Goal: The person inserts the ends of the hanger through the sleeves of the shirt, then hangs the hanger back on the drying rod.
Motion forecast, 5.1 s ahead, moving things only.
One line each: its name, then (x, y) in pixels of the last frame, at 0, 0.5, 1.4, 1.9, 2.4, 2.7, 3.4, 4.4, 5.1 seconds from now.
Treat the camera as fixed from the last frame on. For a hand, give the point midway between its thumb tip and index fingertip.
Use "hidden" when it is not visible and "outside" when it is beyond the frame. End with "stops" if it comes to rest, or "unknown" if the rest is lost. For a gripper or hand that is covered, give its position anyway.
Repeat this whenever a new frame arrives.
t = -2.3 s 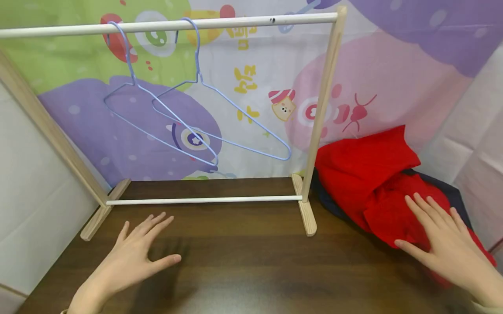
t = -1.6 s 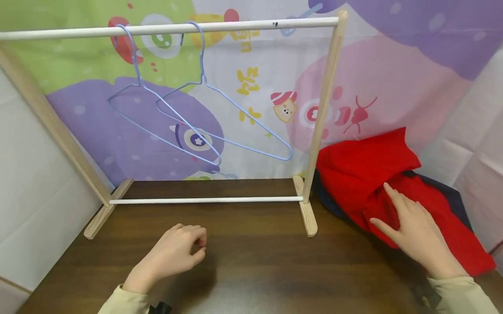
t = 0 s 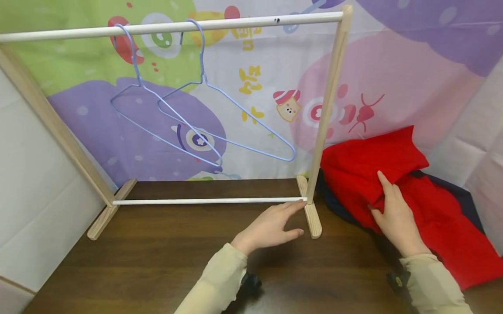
red collared shirt: (399, 183) (404, 186) (397, 203) (384, 227) (330, 240) (320, 238) (305, 235) (294, 240) (297, 236)
left hand: (299, 213) (312, 211) (326, 203) (322, 218) (296, 205) (283, 203) (269, 202) (257, 205) (267, 237)
right hand: (367, 188) (375, 187) (343, 204) (327, 221) (321, 215) (318, 221) (309, 233) (297, 234) (306, 219)

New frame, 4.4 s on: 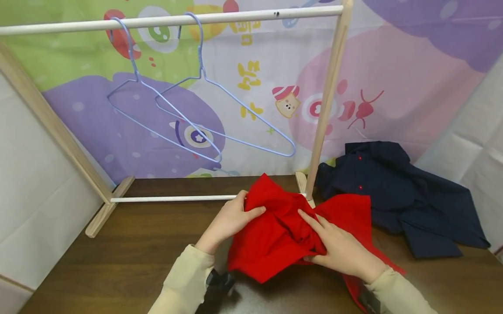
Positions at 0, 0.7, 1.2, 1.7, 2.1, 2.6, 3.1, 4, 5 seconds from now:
red collared shirt: (295, 235) (298, 231) (298, 245) (291, 262) (288, 262) (285, 260) (283, 257) (290, 244) (289, 249)
left hand: (256, 201) (267, 233) (267, 227) (260, 231) (257, 219) (254, 212) (243, 200) (242, 192) (229, 208)
right hand: (296, 231) (305, 216) (306, 217) unknown

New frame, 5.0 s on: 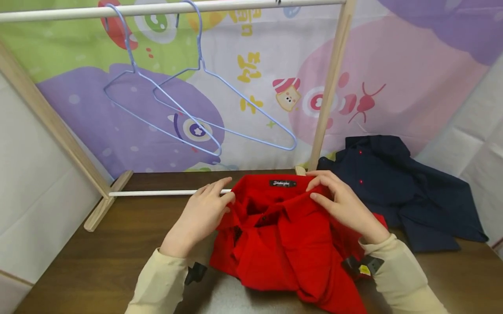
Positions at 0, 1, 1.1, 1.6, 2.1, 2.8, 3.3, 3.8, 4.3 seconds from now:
left hand: (229, 202) (247, 188) (245, 186) (246, 190) (242, 189) (244, 184) (243, 190) (241, 183) (240, 184)
right hand: (304, 192) (301, 196) (301, 196) (303, 202) (303, 213) (310, 173) (303, 177) (295, 183) (298, 182)

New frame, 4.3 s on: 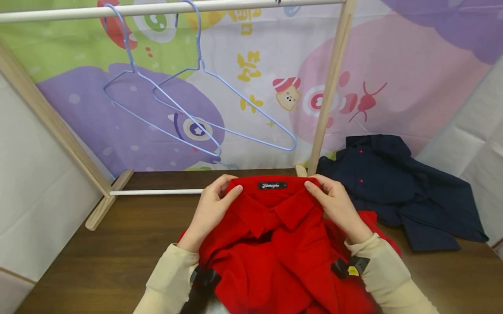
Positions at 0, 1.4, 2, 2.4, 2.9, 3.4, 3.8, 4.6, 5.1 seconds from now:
light blue wire hanger: (218, 106) (218, 106) (216, 105) (217, 96) (235, 97) (250, 85) (266, 94) (288, 108) (300, 115)
right hand: (298, 182) (255, 113) (250, 119) (256, 115) (278, 127) (292, 125) (303, 135) (324, 157) (332, 162)

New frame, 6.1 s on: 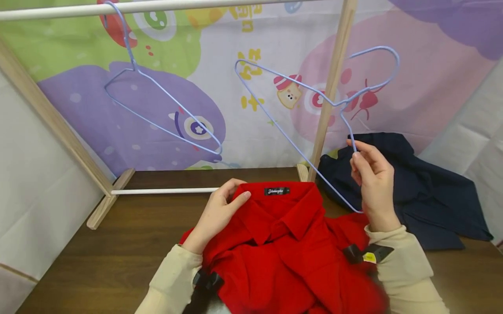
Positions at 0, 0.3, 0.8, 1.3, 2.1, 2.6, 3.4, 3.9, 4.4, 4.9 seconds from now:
light blue wire hanger: (313, 126) (316, 132) (318, 139) (330, 141) (326, 162) (332, 160) (369, 102) (357, 94) (304, 132) (279, 147)
left hand: (248, 188) (249, 189) (249, 190) (250, 190) (250, 190) (246, 186) (243, 181) (243, 177) (238, 171) (231, 171)
right hand: (344, 150) (349, 154) (349, 150) (358, 158) (354, 155) (360, 154) (403, 115) (387, 115) (339, 127) (314, 135)

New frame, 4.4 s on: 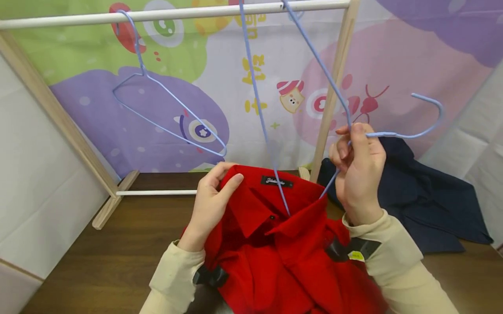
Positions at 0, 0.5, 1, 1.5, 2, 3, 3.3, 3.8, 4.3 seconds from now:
red collared shirt: (279, 249) (278, 254) (278, 256) (283, 256) (282, 253) (283, 249) (286, 248) (296, 258) (298, 256)
light blue wire hanger: (307, 135) (282, 150) (282, 159) (276, 165) (262, 158) (273, 176) (285, 180) (297, 182) (298, 176)
left hand: (242, 172) (235, 173) (236, 173) (237, 174) (238, 176) (223, 169) (220, 169) (215, 165) (256, 190)
right hand: (340, 130) (317, 137) (313, 131) (302, 143) (308, 142) (303, 159) (308, 160) (318, 164) (322, 158)

